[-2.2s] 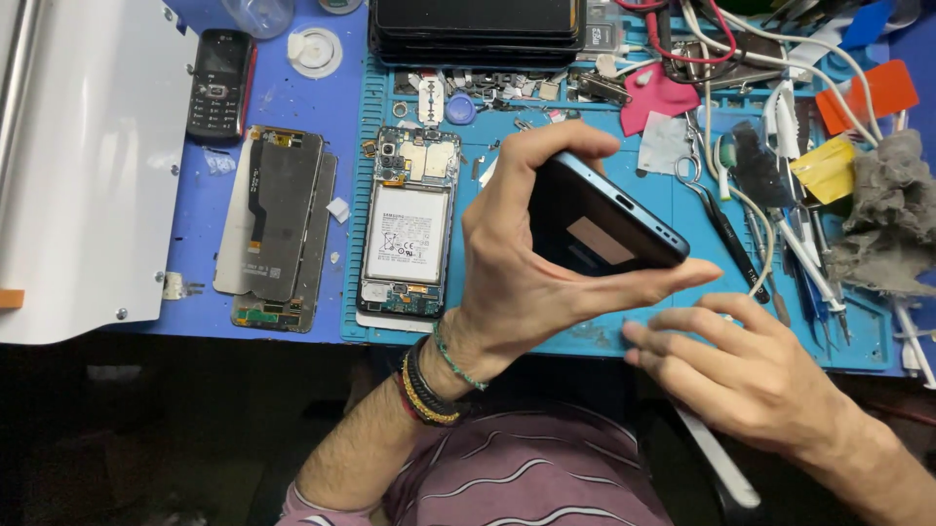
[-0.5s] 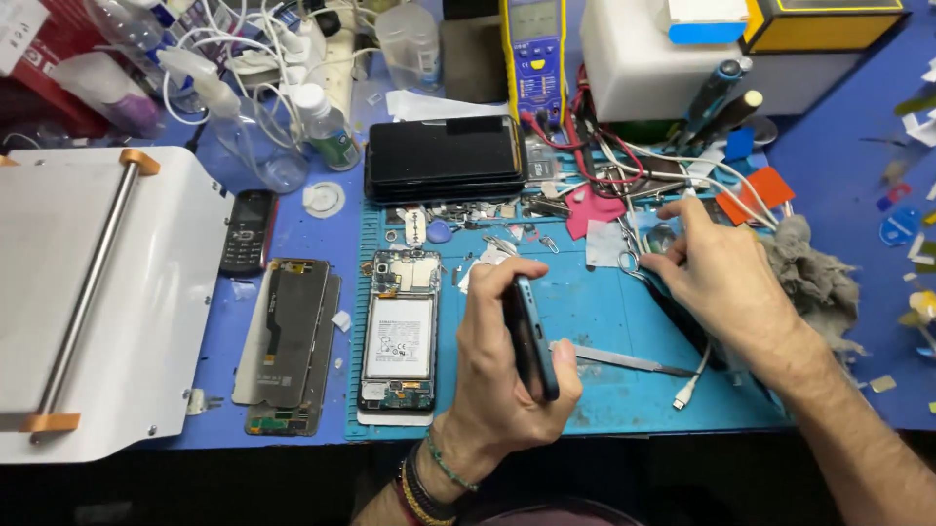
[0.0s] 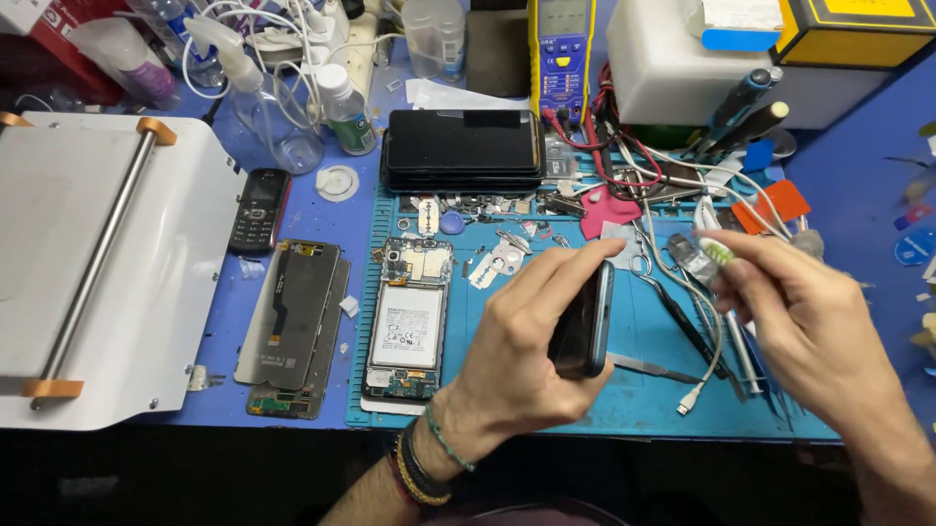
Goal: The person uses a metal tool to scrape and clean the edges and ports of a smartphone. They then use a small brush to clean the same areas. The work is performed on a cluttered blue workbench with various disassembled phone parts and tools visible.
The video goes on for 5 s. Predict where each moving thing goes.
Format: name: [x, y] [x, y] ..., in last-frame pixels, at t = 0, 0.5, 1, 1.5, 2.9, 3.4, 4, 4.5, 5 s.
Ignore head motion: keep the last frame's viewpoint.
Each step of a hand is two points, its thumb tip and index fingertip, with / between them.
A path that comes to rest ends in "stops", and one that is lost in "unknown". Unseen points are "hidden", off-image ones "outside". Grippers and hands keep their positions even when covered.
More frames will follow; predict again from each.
blue-edged black smartphone: [585, 319] [602, 311] [602, 314] [604, 317] [605, 325] [585, 313] [592, 309] stops
white and green toothbrush: [731, 267] [687, 324] [659, 315] [656, 306] [710, 319] [690, 326] [679, 339] stops
left hand: [605, 359]/[620, 242] [610, 347]/[631, 260] [617, 350]/[630, 264] [615, 348]/[631, 264] [620, 363]/[632, 267] [605, 343]/[615, 255] [618, 285]/[587, 257] [611, 282]/[593, 260] [616, 288]/[595, 263]
right hand: [733, 271]/[704, 241] [687, 329]/[682, 310] [655, 327]/[665, 320] [645, 314]/[675, 312] [713, 326]/[743, 330] [682, 336]/[701, 331] [667, 354]/[684, 354] [664, 353]/[679, 351] [672, 358]/[686, 349]

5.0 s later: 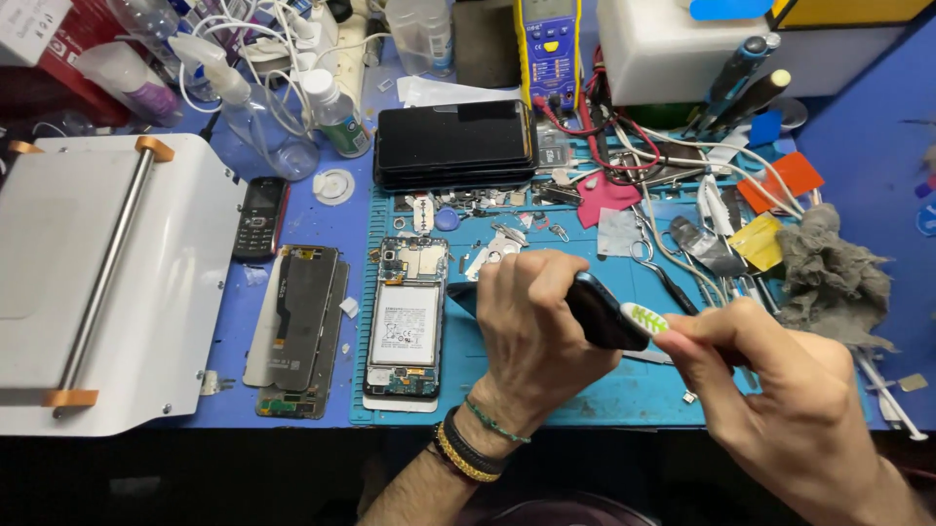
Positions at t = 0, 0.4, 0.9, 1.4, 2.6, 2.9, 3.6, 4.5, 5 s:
white and green toothbrush: [663, 329] [660, 325] [667, 321] [652, 318] [687, 296] [677, 286] [634, 303] [633, 309] [636, 288]
left hand: [607, 283]/[580, 260] [591, 278]/[562, 253] [610, 284]/[566, 250] [619, 283]/[577, 257] [618, 338]/[604, 243] [613, 351]/[624, 252] [604, 353]/[620, 260] [617, 347]/[627, 255] [611, 340]/[621, 235]
right hand: [670, 350]/[683, 341] [663, 346]/[678, 336] [672, 341]/[688, 335] [654, 341]/[672, 333] [701, 314]/[700, 286] [691, 298]/[687, 286] [644, 324]/[653, 301] [651, 315]/[656, 325] [649, 301]/[643, 282]

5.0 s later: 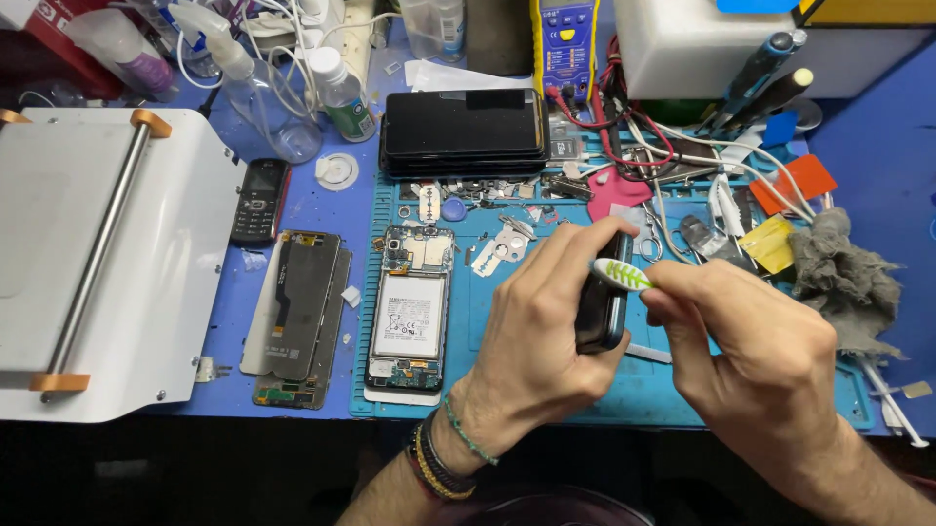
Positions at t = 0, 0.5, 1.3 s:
right hand: [656, 296]/[652, 277] [650, 313]/[630, 312] [650, 285]/[647, 280]

